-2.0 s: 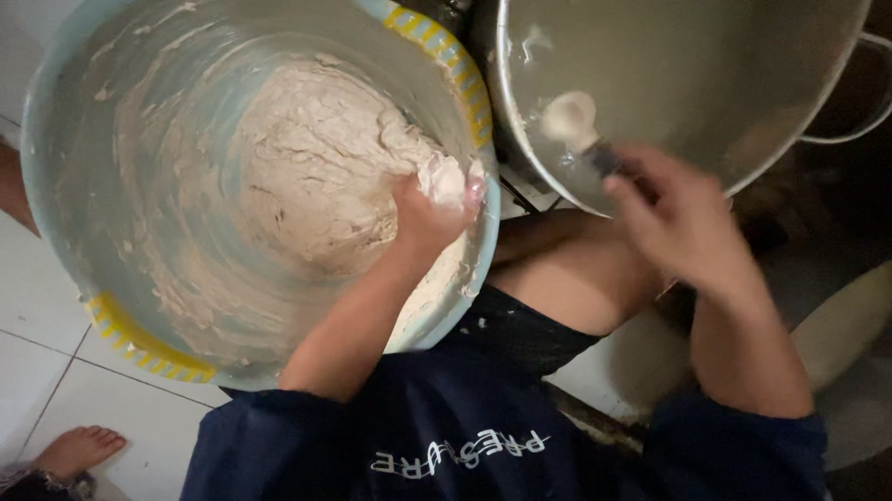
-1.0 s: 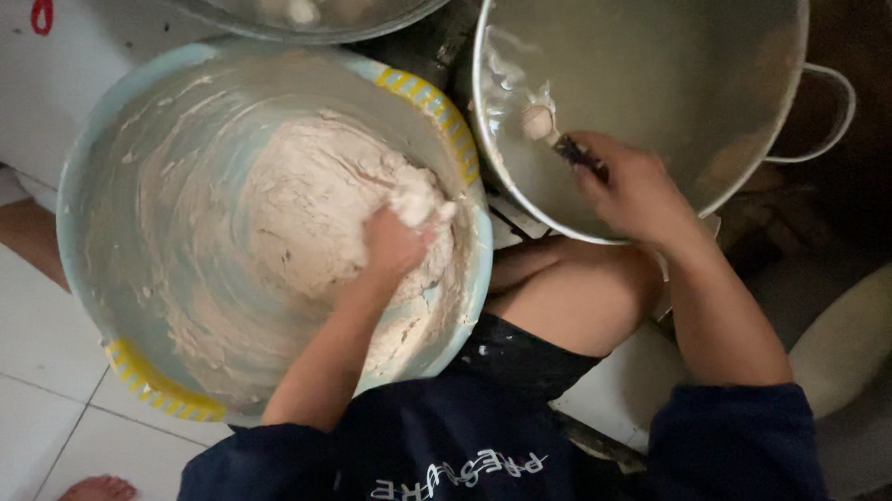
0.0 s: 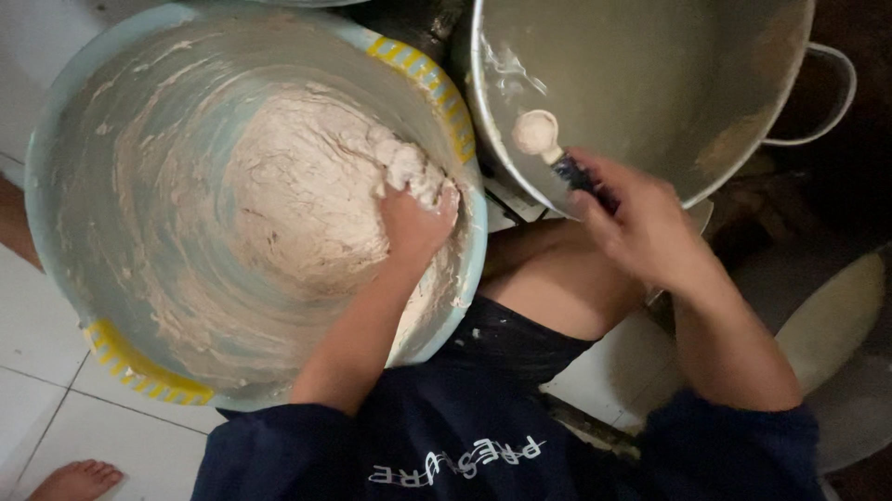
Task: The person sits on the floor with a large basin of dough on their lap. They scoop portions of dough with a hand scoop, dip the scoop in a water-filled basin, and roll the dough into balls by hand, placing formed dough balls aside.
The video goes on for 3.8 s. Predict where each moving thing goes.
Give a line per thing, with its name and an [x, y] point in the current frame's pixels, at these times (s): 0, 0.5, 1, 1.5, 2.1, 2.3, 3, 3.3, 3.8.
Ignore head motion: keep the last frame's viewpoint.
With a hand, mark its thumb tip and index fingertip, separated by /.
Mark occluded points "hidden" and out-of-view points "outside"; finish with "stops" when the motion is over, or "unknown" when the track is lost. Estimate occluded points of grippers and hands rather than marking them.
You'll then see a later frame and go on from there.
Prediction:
white scoop with black handle: [556, 159] [518, 203] [533, 179] [607, 100] [500, 212] [551, 161] [504, 219] [555, 161] [522, 201]
mass of pale dough: [332, 188] [327, 188] [352, 197] [328, 191] stops
left hand: [451, 183]/[436, 164] [482, 207]/[465, 195] [370, 133]/[318, 121] [448, 157]/[436, 161] [476, 202]/[449, 175] [445, 179]/[428, 165] [489, 203]/[477, 187] [446, 185]/[429, 171] [487, 201]/[472, 189]
right hand: [581, 201]/[570, 157] [555, 240]/[541, 191] [565, 211]/[546, 173] [613, 138]/[620, 107] [534, 240]/[515, 205] [574, 202]/[563, 157] [534, 248]/[517, 210] [579, 201]/[565, 155] [548, 241]/[538, 194]

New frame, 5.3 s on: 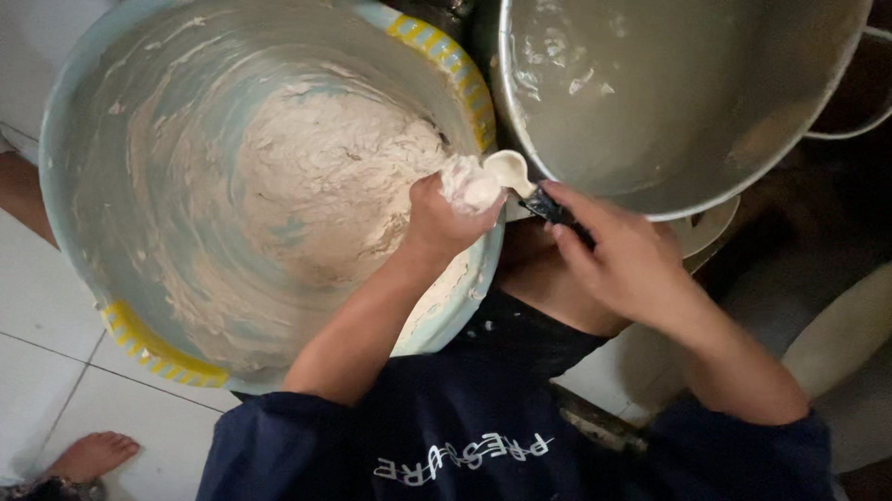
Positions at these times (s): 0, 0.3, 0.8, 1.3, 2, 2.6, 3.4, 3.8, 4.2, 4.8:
white scoop with black handle: [530, 193] [524, 196] [611, 117] [639, 108] [523, 206] [612, 135] [593, 147] [550, 207] [506, 228] [617, 112]
mass of pale dough: [346, 181] [344, 172] [344, 171] [361, 179] [350, 175] [344, 178] [356, 182] [347, 181] [350, 173] [360, 170]
left hand: [503, 192]/[482, 172] [486, 200]/[477, 182] [474, 173]/[463, 166] [409, 127]/[379, 103] [508, 192]/[494, 184] [485, 183]/[470, 175] [471, 190]/[456, 176] [494, 198]/[482, 202] [429, 203]/[407, 209] [440, 233]/[425, 212]
right hand: [560, 235]/[550, 187] [564, 226]/[539, 190] [629, 159]/[634, 116] [665, 143]/[669, 108] [553, 238]/[535, 199] [627, 181]/[622, 144] [621, 193]/[610, 147] [585, 241]/[572, 202] [536, 256]/[514, 221] [634, 151]/[643, 103]

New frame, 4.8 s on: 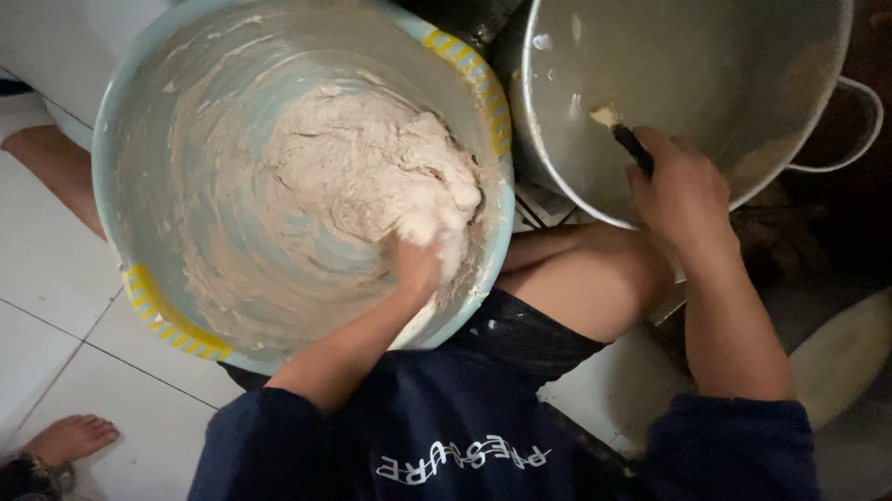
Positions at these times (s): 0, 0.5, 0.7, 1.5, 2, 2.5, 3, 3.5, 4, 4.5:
white scoop with black handle: [619, 131] [542, 206] [529, 209] [630, 119] [587, 160] [519, 216] [587, 124] [591, 152] [530, 202] [612, 145]
mass of pale dough: [376, 170] [367, 162] [363, 162] [375, 173] [365, 166] [369, 168] [382, 177] [362, 159] stops
left hand: [445, 236]/[434, 216] [507, 199]/[494, 177] [507, 202]/[499, 184] [446, 164]/[417, 152] [492, 186]/[481, 180] [501, 211]/[485, 199] [369, 191]/[352, 154] [507, 175]/[490, 176] [501, 206]/[480, 181] [486, 186]/[476, 175]
right hand: [633, 167]/[642, 124] [578, 236]/[565, 205] [553, 241]/[543, 205] [641, 158]/[647, 123] [599, 205]/[598, 180] [544, 249]/[530, 216] [605, 167]/[602, 129] [610, 198]/[607, 174] [564, 232]/[544, 198] [623, 189]/[613, 152]

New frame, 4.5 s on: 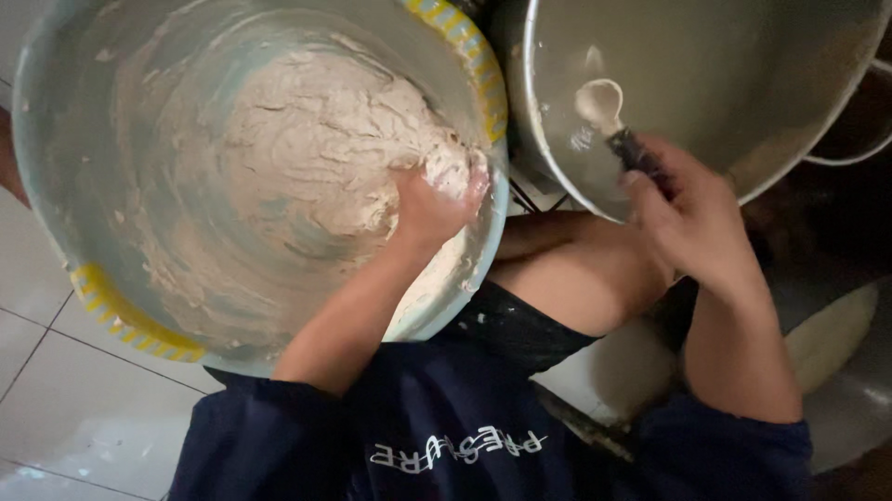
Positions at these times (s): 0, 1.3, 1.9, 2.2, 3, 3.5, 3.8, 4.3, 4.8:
white scoop with black handle: [616, 134] [635, 89] [520, 187] [593, 119] [561, 120] [578, 113] [589, 108] [612, 98] [531, 173]
mass of pale dough: [346, 142] [346, 140] [341, 135] [344, 142] [376, 160] [384, 135] [391, 128] [363, 129] [368, 121]
left hand: [476, 172]/[466, 161] [487, 151]/[474, 127] [487, 175]/[474, 161] [473, 145]/[462, 131] [410, 108]/[382, 87] [319, 155]/[302, 179] [421, 187]/[408, 197] [505, 124]/[496, 126] [506, 156]/[491, 144]
right hand: [626, 183]/[616, 141] [632, 143]/[633, 104] [554, 218]/[533, 180] [617, 162]/[615, 115] [579, 167]/[575, 127] [644, 63]/[656, 15] [616, 71]/[631, 19] [621, 145]/[625, 102] [559, 208]/[546, 163]

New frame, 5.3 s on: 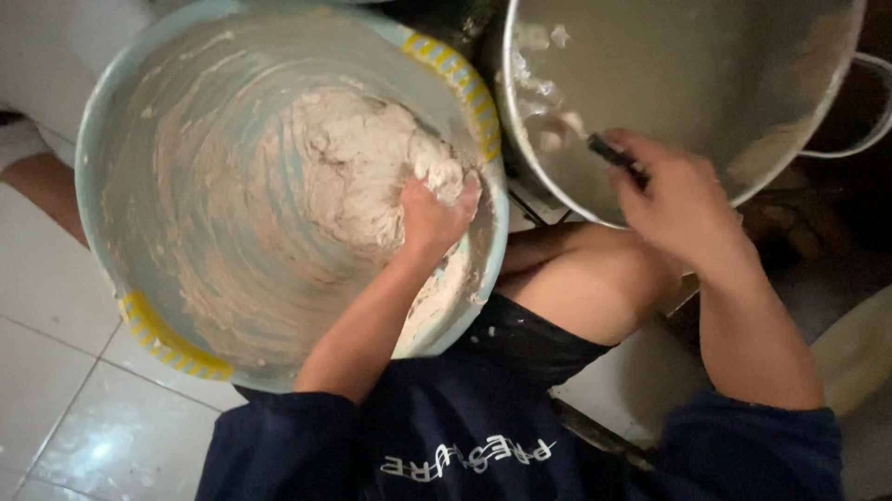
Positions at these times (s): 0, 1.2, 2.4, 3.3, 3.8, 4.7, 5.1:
white scoop with black handle: [591, 139] [606, 135] [567, 199] [608, 96] [572, 189] [615, 136] [648, 131]
mass of pale dough: [376, 167] [374, 171] [373, 172] [388, 176] [371, 172] [376, 168] [391, 177]
left hand: [473, 176]/[459, 169] [480, 184]/[472, 179] [496, 203]/[483, 200] [377, 166]/[339, 167] [511, 188]/[497, 175] [482, 183]/[473, 180] [436, 111]/[390, 117]
right hand: [615, 168]/[611, 125] [627, 169]/[620, 130] [596, 229]/[578, 195] [624, 138]/[631, 90] [601, 218]/[589, 194] [626, 174]/[631, 140] [665, 161]/[676, 129]

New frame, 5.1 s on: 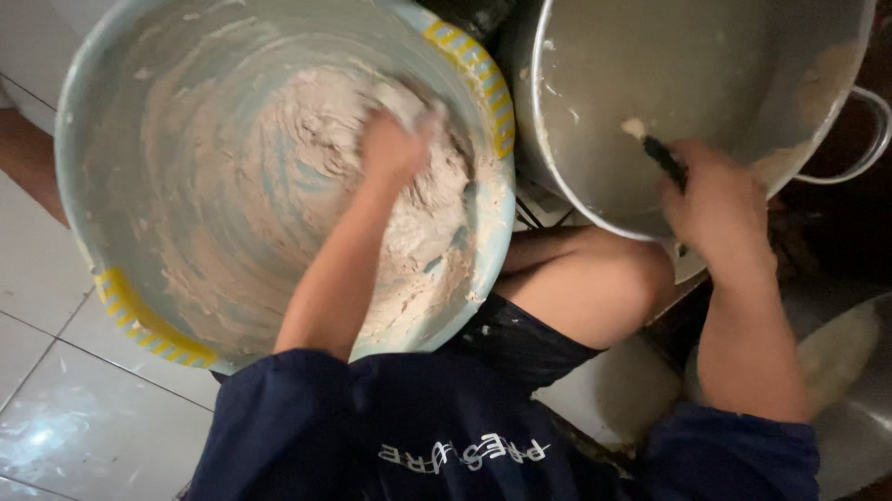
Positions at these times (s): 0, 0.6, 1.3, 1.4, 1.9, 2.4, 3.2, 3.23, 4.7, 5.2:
white scoop with black handle: [649, 143] [537, 210] [619, 153] [584, 190] [544, 206] [625, 155] [561, 181] [570, 169] [603, 153] [521, 222]
mass of pale dough: [390, 167] [376, 161] [376, 159] [372, 158] [371, 155] [370, 160] [384, 163] [385, 164] [366, 160] [367, 159]
left hand: [442, 104]/[393, 106] [515, 199]/[507, 188] [486, 178]/[478, 167] [500, 187]/[490, 178] [487, 186]/[472, 181] [496, 190]/[486, 187] [335, 161]/[326, 162] [338, 166]/[328, 168] [476, 177]/[465, 167] [508, 206]/[498, 195]
right hand: [663, 174]/[675, 144] [567, 243]/[563, 205] [624, 195]/[622, 161] [605, 226]/[596, 191] [577, 238]/[556, 206] [630, 196]/[630, 163] [588, 214]/[570, 180] [592, 204]/[575, 170] [627, 186]/[626, 147] [544, 255]/[531, 210]

